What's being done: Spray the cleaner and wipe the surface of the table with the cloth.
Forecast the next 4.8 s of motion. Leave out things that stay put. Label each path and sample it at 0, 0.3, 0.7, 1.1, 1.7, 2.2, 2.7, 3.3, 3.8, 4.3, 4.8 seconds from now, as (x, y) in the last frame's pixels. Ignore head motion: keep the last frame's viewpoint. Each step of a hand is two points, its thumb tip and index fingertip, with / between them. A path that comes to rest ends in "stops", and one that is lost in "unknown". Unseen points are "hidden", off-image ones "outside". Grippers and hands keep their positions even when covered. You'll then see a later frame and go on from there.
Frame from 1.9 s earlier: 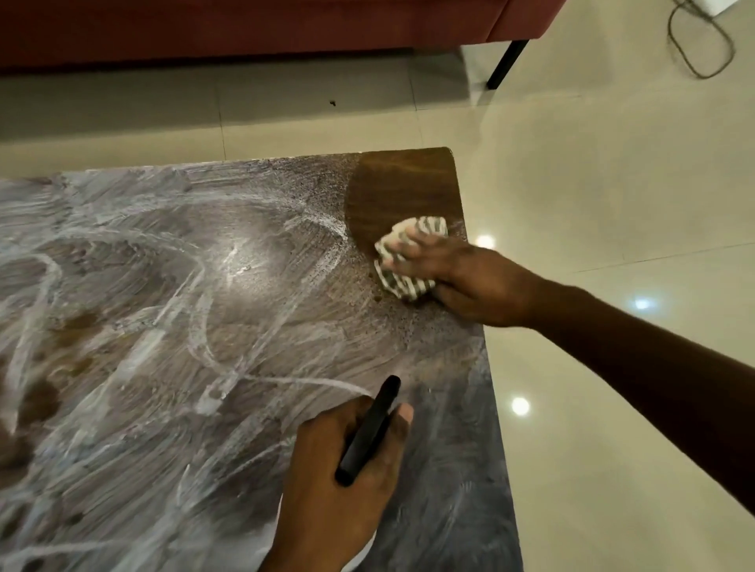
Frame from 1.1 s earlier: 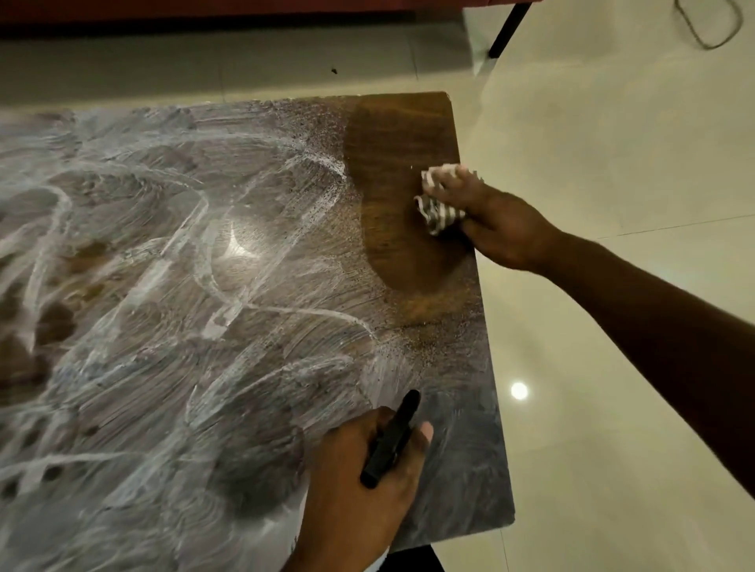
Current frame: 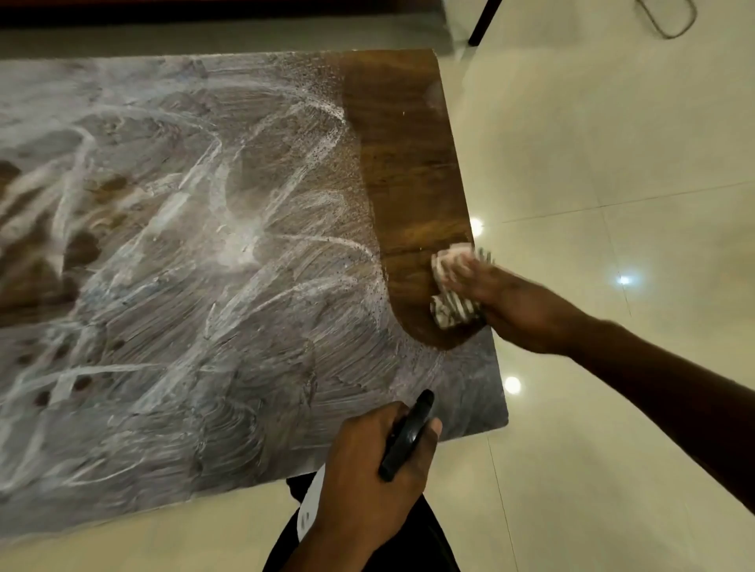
checked cleaning cloth: (459, 284) (428, 367) (459, 351) (487, 386) (416, 362) (334, 389) (285, 299) (301, 222) (373, 130) (385, 101) (267, 159)
white spray bottle with black trigger: (373, 474) (362, 525) (347, 550) (306, 569) (254, 541) (236, 483) (241, 388) (236, 307) (202, 258) (168, 216) (150, 201)
left hand: (438, 421)/(411, 452) (423, 469)/(390, 496) (413, 482)/(383, 521) (368, 489)/(352, 519) (307, 457)/(291, 489) (291, 390)/(282, 428) (289, 313)/(288, 336) (282, 234)/(275, 276) (249, 185)/(238, 228) (217, 147)/(213, 185) (197, 132)/(189, 176)
right hand: (477, 296)/(449, 257) (444, 396)/(408, 364) (461, 381)/(442, 333) (494, 408)/(479, 358) (429, 388)/(397, 342) (363, 401)/(323, 373) (297, 360)/(264, 317) (283, 270)/(273, 227) (334, 153)/(345, 113) (369, 112)/(376, 75) (292, 168)/(267, 129)

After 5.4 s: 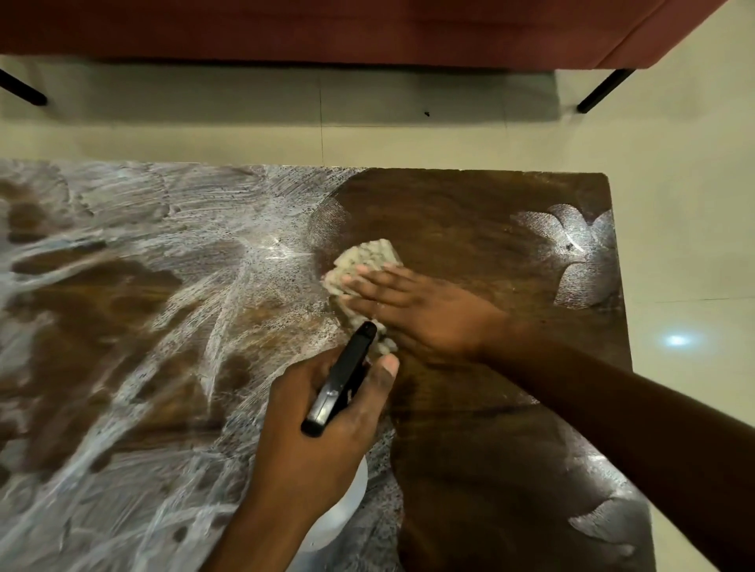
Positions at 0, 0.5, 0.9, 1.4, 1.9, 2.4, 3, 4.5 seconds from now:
checked cleaning cloth: (363, 291) (332, 360) (435, 359) (507, 542) outside outside (319, 518) (173, 448)
white spray bottle with black trigger: (330, 439) (277, 567) outside outside outside outside outside outside
left hand: (391, 362)/(355, 412) (349, 481)/(339, 499) (342, 563)/outside outside outside outside outside (136, 571)/outside
right hand: (397, 321)/(365, 282) (344, 423)/(312, 366) (417, 388)/(413, 329) outside/(498, 511) outside outside outside/(282, 507) (179, 516)/(169, 454)

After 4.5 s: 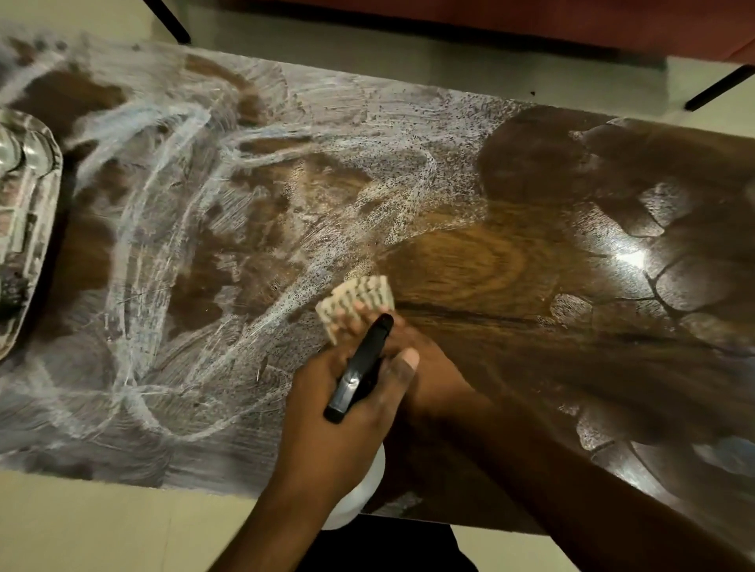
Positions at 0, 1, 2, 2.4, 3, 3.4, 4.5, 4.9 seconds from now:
checked cleaning cloth: (357, 313) (522, 121) (327, 286) (462, 250) (488, 481) (248, 455) (254, 393) (302, 416)
white spray bottle with black trigger: (349, 423) (374, 268) (329, 353) (263, 477) outside outside outside outside
left hand: (408, 355)/(393, 388) (419, 203)/(392, 252) (381, 284)/(367, 319) (329, 403)/(297, 444) (272, 541)/(255, 564) (197, 558)/outside (90, 502)/(82, 522) (78, 497)/(52, 538)
right hand: (363, 366)/(351, 319) (513, 144)/(513, 101) (368, 343)/(332, 312) (443, 288)/(449, 237) (472, 524)/(480, 465) (258, 520)/(233, 478) (238, 455)/(226, 396) (281, 457)/(286, 399)

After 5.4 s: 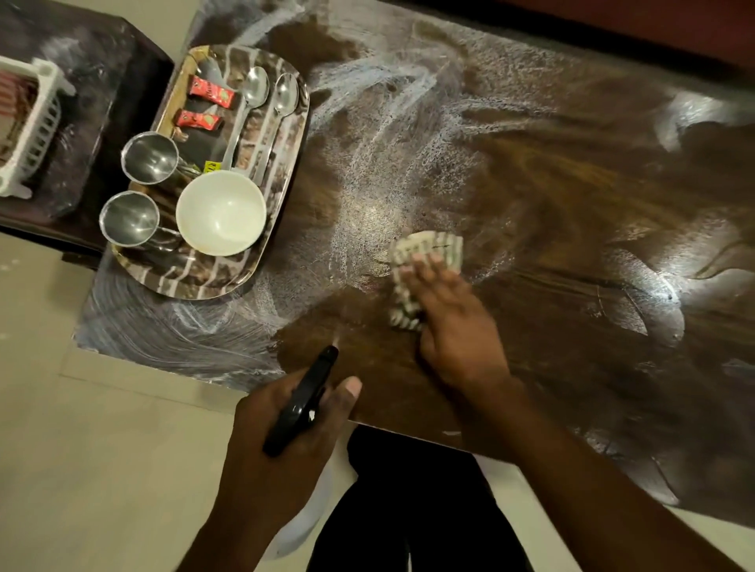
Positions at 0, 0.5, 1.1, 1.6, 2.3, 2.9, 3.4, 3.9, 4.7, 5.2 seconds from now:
checked cleaning cloth: (425, 277) (296, 299) (338, 235) (551, 114) (556, 53) (466, 37) (423, 18) (400, 131) (447, 315) (395, 401)
white spray bottle with black trigger: (296, 455) (321, 389) (376, 293) (400, 229) (420, 166) (384, 145) (340, 172) (297, 245) (252, 410) (183, 492)
left hand: (350, 386)/(312, 430) (370, 322)/(357, 354) (428, 236)/(408, 266) (454, 182)/(440, 203) (474, 119)/(454, 148) (431, 98)/(414, 133) (397, 126)/(370, 156) (362, 196)/(326, 232) (329, 361)/(280, 397) (247, 433)/(236, 457)
right hand: (427, 319)/(412, 266) (328, 352)/(310, 306) (376, 285)/(358, 250) (532, 152)/(539, 106) (528, 92)/(522, 58) (444, 81)/(430, 38) (415, 49)/(397, 1) (438, 159)/(400, 123) (456, 365)/(440, 312) (404, 452)/(384, 395)

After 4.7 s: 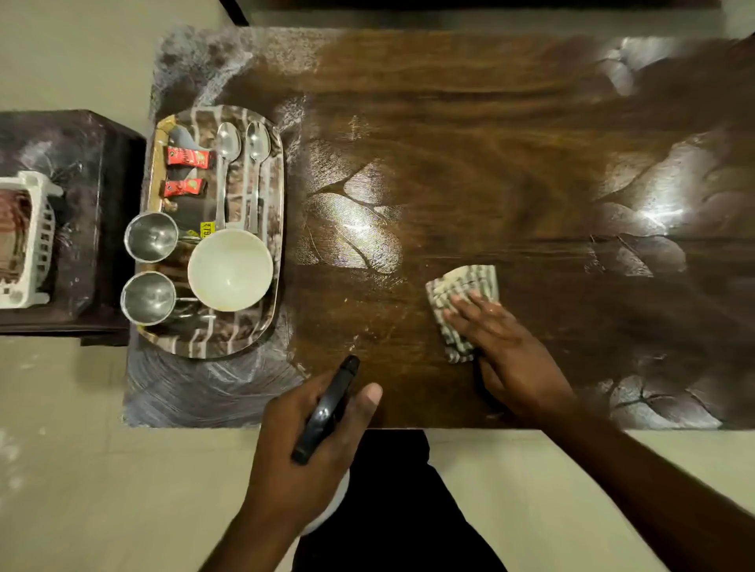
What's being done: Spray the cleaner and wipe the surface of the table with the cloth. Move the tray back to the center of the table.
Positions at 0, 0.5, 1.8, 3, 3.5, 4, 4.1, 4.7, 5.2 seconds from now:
checked cleaning cloth: (464, 310) (436, 400) (320, 386) stops
white spray bottle with black trigger: (317, 452) (276, 539) (126, 422) stops
patterned tray with cups, bowl, spoons and sweets: (212, 231) (212, 231) (212, 231) (184, 194) outside hidden hidden outside (635, 180)
left hand: (373, 389)/(338, 432) (318, 473)/(311, 496) (106, 449)/(90, 379) (116, 335)/(109, 323) outside unknown
right hand: (484, 355)/(456, 309) (456, 447)/(424, 400) (276, 314)/(248, 287) (231, 48)/(235, 49) outside unknown

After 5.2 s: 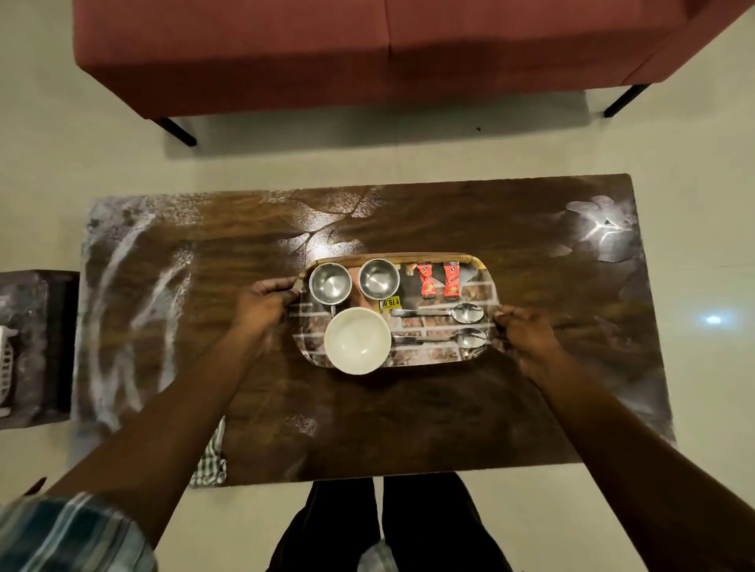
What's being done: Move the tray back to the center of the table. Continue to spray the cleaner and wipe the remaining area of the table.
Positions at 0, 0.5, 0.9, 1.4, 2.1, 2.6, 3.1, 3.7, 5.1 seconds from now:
checked cleaning cloth: (210, 458) (210, 458) (210, 458) (210, 458) (210, 458) (200, 445) (238, 433) (267, 350) (165, 263)
white spray bottle with black trigger: (33, 491) (33, 491) (33, 491) (33, 491) (33, 491) (33, 491) (48, 506) (72, 413) (49, 355)
left hand: (301, 294)/(301, 285) (313, 304)/(313, 295) (316, 302)/(314, 295) (294, 325)/(297, 318) (14, 541)/(24, 518) outside (61, 490)/(48, 458) (88, 374)/(80, 397) (62, 310)/(63, 335)
right hand: (496, 317)/(486, 315) (481, 319)/(476, 318) (482, 318)/(479, 317) (480, 349)/(476, 339) (230, 499)/(218, 488) (119, 525)/(131, 480) (174, 489)/(165, 438) (207, 387)/(201, 349) (136, 285)/(108, 269)

